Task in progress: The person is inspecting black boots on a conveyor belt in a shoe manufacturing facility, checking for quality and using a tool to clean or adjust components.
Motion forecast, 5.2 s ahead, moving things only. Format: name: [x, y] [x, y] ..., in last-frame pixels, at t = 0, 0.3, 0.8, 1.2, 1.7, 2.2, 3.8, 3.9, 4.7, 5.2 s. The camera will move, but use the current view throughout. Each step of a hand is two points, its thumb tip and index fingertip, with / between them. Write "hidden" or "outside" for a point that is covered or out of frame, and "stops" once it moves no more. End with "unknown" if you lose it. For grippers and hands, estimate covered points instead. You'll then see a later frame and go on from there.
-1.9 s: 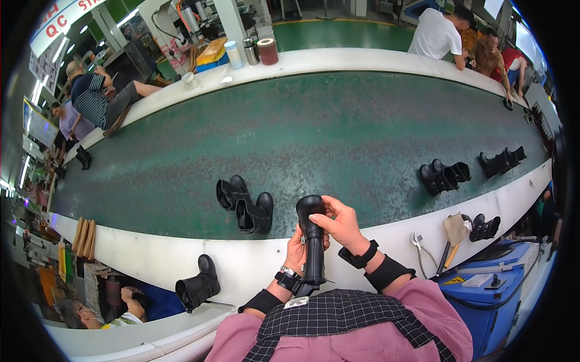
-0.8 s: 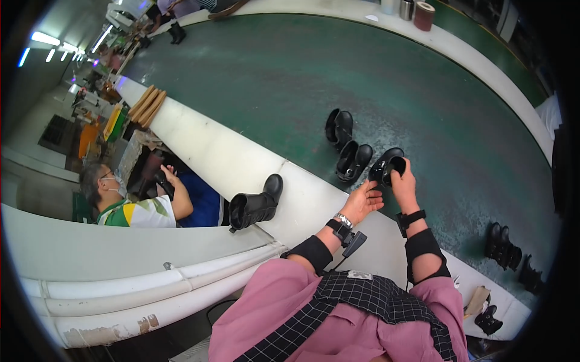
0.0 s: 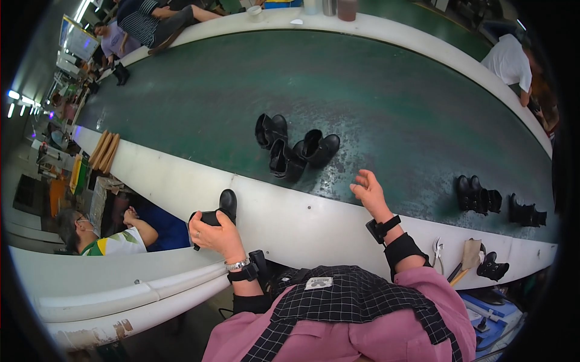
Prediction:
black mid-calf boot: [216, 216] [223, 217] [295, 230] [351, 202] [355, 212] [364, 182] [358, 182] [358, 182] [329, 162] [322, 164]
left hand: [218, 215]/[200, 213] [221, 218]/[202, 210] [270, 234]/[263, 224] [328, 251]/[332, 228] [330, 217]/[334, 194] [352, 219]/[359, 184] [363, 214]/[358, 184] [363, 214]/[358, 183] [337, 180]/[333, 167] [299, 166]/[300, 147]
right hand: [352, 185]/[360, 171] [354, 194]/[359, 182] [338, 223]/[331, 217] [374, 191]/[360, 174] [378, 190]/[364, 177] [377, 180]/[355, 188] [369, 192]/[349, 197] [370, 192]/[349, 197] [350, 163]/[337, 163] [357, 188]/[351, 186]

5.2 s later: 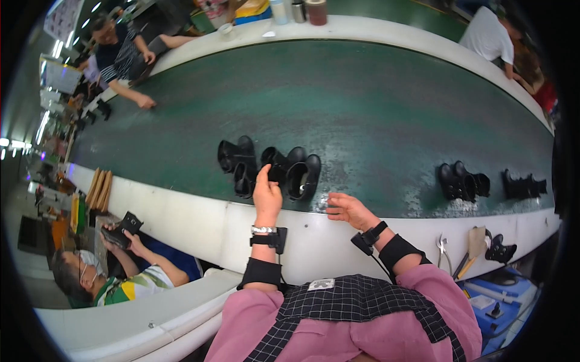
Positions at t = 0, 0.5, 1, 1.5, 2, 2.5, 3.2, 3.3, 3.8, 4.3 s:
left hand: [269, 187]/[267, 168] [267, 188]/[267, 180] [284, 192]/[269, 183] [271, 194]/[261, 188] [260, 199]/[258, 197] [272, 202]/[271, 200] [254, 199]/[256, 201] [261, 196]/[264, 199] [283, 203]/[285, 207] [284, 208]/[284, 211]
right hand: [331, 198]/[328, 196] [350, 203]/[345, 203] [353, 209]/[349, 211] [359, 211]/[355, 214] [361, 210]/[356, 213] unknown

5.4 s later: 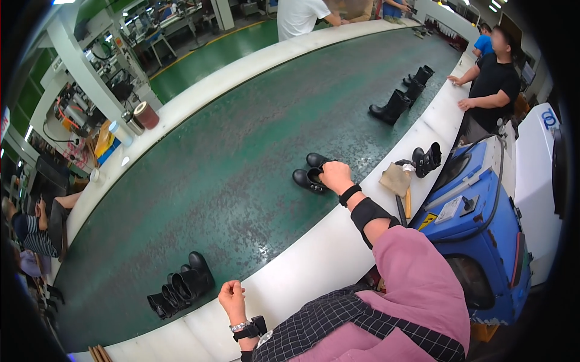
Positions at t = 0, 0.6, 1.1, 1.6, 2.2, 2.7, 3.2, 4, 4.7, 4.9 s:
pair of black buckled ankle boots: [315, 175] [297, 205] [255, 312] [263, 310] [254, 317] stops
black buckled ankle boot: [426, 159] [426, 159] [426, 159] [426, 159] [426, 159] [426, 159] [426, 159] [431, 155] [329, 215] [326, 231]
left hand: [237, 282]/[239, 284] [241, 289]/[235, 283] [253, 300]/[244, 287] [241, 313]/[247, 305] [224, 313]/[241, 307] [215, 317]/[225, 311] [221, 321]/[222, 314] [275, 302]/[268, 282] [307, 229]/[282, 207] [303, 247]/[275, 223]
right hand: [324, 174]/[328, 172] [317, 189]/[321, 189] [269, 300]/[277, 300] [281, 266]/[283, 267] [255, 304]/[253, 288] [262, 299]/[258, 290] [388, 171]/[403, 160] [435, 164]/[434, 163] [379, 216]/[362, 204] [377, 232]/[358, 220]

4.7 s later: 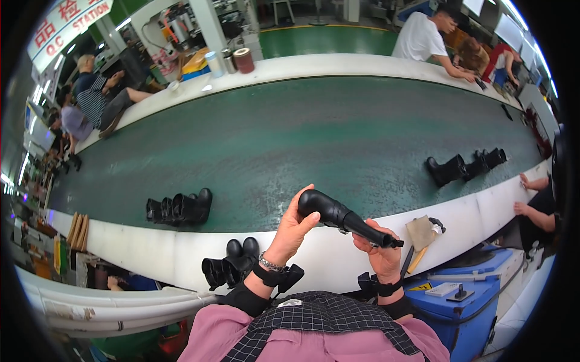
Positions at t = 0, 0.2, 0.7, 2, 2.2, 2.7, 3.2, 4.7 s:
black buckled ankle boot: [344, 218] [333, 229] [324, 237] [299, 259] [302, 256] [312, 262] stops
metal lasting pliers: [377, 251] [377, 251] [377, 251] [377, 251] [377, 251] [369, 247] [323, 235] [319, 235]
left hand: [319, 216]/[312, 188] [307, 227]/[299, 196] [298, 237]/[285, 206] [287, 231]/[284, 226] [300, 234]/[294, 225] [320, 245]/[318, 234] stops
right hand: [382, 245]/[375, 226] [371, 257]/[364, 237] [357, 269]/[348, 238] [325, 267]/[324, 248] [361, 256]/[373, 247] [373, 239]/[370, 238] [332, 250]/[332, 222] [325, 256]/[324, 240]

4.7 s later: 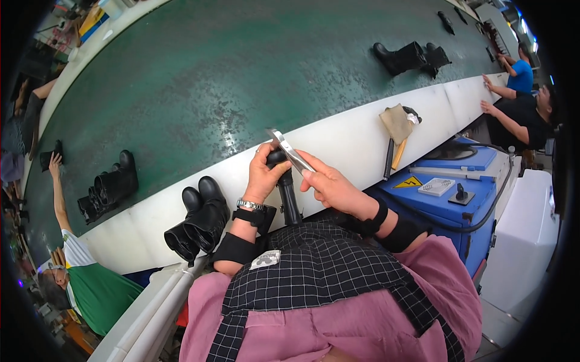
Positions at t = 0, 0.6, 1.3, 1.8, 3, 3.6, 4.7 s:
black buckled ankle boot: [285, 186] [287, 191] [285, 191] [283, 189] [284, 183] [288, 188] [233, 200]
metal lasting pliers: [292, 154] [295, 161] [298, 168] [304, 160] [336, 150] [338, 157] [344, 165]
left hand: [291, 162]/[282, 148] [295, 170]/[289, 155] [293, 173]/[286, 157] [291, 174]/[284, 157] [287, 162]/[277, 146] [280, 157]/[267, 146] [211, 241]/[189, 233]
right hand: [307, 178]/[297, 157] [327, 189]/[316, 161] [325, 187]/[314, 164] [328, 186]/[316, 166] [341, 173]/[337, 156] [333, 193]/[340, 161] [243, 222]/[233, 189]

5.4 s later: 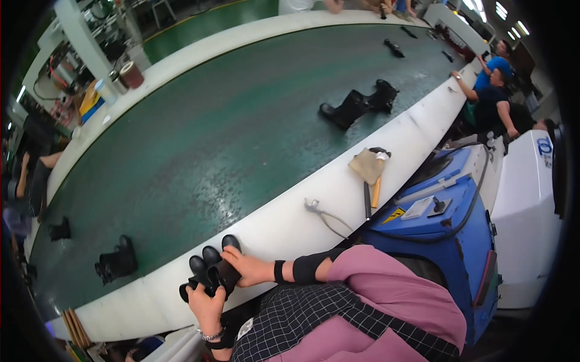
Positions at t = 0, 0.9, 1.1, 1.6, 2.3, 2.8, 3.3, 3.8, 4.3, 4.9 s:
black mid-calf boot: [121, 260] [121, 260] [121, 260] [121, 260] [121, 260] [121, 260] [121, 260] [121, 260] [121, 260] [143, 209]
pair of black buckled ankle boots: [201, 274] [181, 286] [182, 288] [185, 296] stops
black buckled ankle boot: [227, 262] [204, 279] stops
tall black quilted boot: [344, 110] [344, 110] [343, 110] [324, 117] [222, 213] [195, 254] [220, 228] [250, 206] [263, 199] [245, 207]
left hand: [221, 289]/[208, 285] [185, 299]/[176, 300] [189, 302]/[180, 305] [162, 280]/[158, 277] [207, 230]/[195, 199] [183, 257]/[182, 212] [193, 228]/[219, 215] [98, 218]/[104, 217] [110, 274]/[109, 274] [121, 220]/[113, 219]
right hand: [239, 282]/[223, 253] [311, 149]/[319, 131] [354, 122]/[366, 106] [332, 116]/[339, 120] [281, 214]/[287, 204] [273, 261]/[270, 257] [251, 224]/[235, 206] [244, 196]/[224, 220] [265, 188]/[242, 205] [240, 183]/[216, 200]

